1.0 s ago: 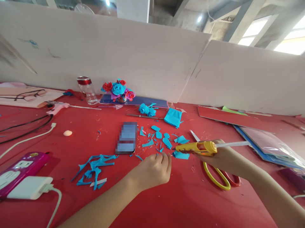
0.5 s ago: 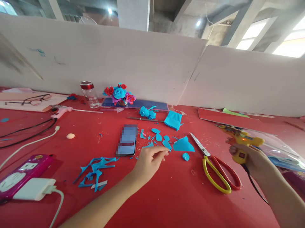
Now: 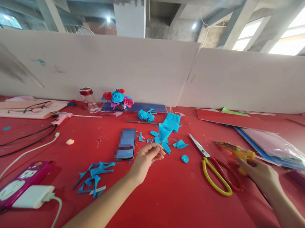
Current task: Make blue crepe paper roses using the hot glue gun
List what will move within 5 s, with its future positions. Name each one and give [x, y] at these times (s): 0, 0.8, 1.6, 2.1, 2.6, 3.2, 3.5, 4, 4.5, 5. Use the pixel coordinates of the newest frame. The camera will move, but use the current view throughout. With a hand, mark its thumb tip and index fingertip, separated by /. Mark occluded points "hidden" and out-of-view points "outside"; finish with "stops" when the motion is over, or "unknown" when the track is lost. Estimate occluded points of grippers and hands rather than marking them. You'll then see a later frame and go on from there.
yellow hot glue gun: [240, 154] [233, 154] stops
right hand: [236, 159]/[242, 164] [184, 149]/[181, 150] [181, 148]/[182, 153] [179, 146]/[182, 150] [182, 148]/[178, 148] [183, 147]/[179, 147] [183, 147]/[179, 147] [184, 146]/[182, 147] [187, 140]/[186, 139] [185, 143]/[182, 142]

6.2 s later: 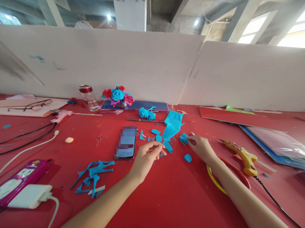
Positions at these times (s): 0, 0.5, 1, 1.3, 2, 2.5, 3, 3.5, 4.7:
blue crepe paper rose on a stem: [170, 130] [170, 131] [180, 141] [182, 145] [181, 143] [185, 147] [172, 156] [171, 137] [174, 141]
blue crepe paper petal: [184, 138] [191, 136] [198, 135] [205, 151] [184, 151] [231, 147] [224, 156] [199, 150] [181, 149]
left hand: [162, 146]/[165, 150] [162, 145]/[164, 149] [160, 151]/[166, 149] [157, 157]/[167, 153] [159, 157]/[165, 152] [160, 156]/[168, 152] [160, 150]/[163, 156] [166, 152]/[167, 153] [163, 151]/[168, 151]
right hand: [189, 141]/[184, 140] [191, 136]/[190, 135] [198, 133]/[194, 133] [205, 146]/[202, 145] [184, 149]/[183, 152] [230, 141]/[231, 143] [227, 150]/[224, 149] [197, 144]/[196, 146] [179, 142]/[179, 146]

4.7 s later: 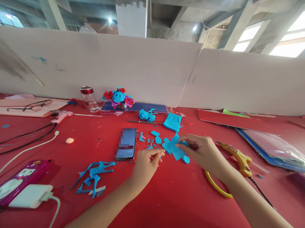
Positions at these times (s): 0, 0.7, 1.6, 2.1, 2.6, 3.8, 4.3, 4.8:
blue crepe paper rose on a stem: [173, 142] [175, 140] [178, 143] [177, 148] [177, 149] [179, 152] [179, 143] [188, 173]
blue crepe paper petal: [180, 150] [181, 150] [180, 146] [181, 146] [181, 147] [185, 151] [185, 141] hidden
left hand: [162, 152]/[167, 152] [166, 154]/[168, 155] [167, 156]/[169, 157] [167, 156]/[171, 159] [168, 156]/[172, 160] [173, 161]/[173, 163] [170, 156]/[172, 158] [174, 162]/[176, 167]
right hand: [178, 143]/[178, 147] [181, 145]/[181, 147] [186, 148]/[179, 148] [182, 152]/[176, 150] [181, 152]/[175, 151] [181, 154]/[175, 154] [212, 129]/[206, 127] [188, 142]/[183, 143]

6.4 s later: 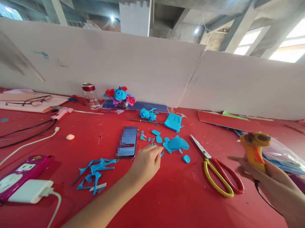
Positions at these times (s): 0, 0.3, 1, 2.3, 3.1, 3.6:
yellow hot glue gun: [254, 146] [224, 145] [213, 166] hidden [208, 166] hidden
right hand: [237, 159]/[236, 158] [229, 155]/[224, 163] [202, 174]/[204, 171] unknown

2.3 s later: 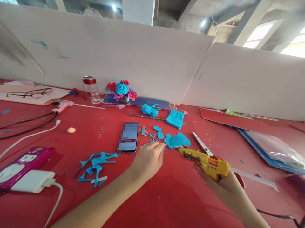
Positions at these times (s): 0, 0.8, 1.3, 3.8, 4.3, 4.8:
yellow hot glue gun: hidden [211, 163] hidden [203, 163] [205, 163] [232, 147]
blue crepe paper rose on a stem: [180, 141] [179, 140] [179, 140] [177, 153] [176, 151] [184, 151]
left hand: [159, 148]/[165, 148] [160, 148]/[164, 150] [161, 148]/[165, 150] [169, 158]/[171, 162] [169, 157]/[170, 162] [170, 159]/[173, 162]

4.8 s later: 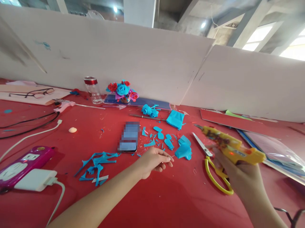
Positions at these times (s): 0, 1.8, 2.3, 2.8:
yellow hot glue gun: [231, 147] hidden [252, 150] [236, 156]
blue crepe paper rose on a stem: [183, 151] [182, 148] [180, 139] [177, 136]
left hand: [170, 159]/[173, 162] [169, 155]/[171, 160] [169, 150]/[171, 155] [169, 148]/[170, 153]

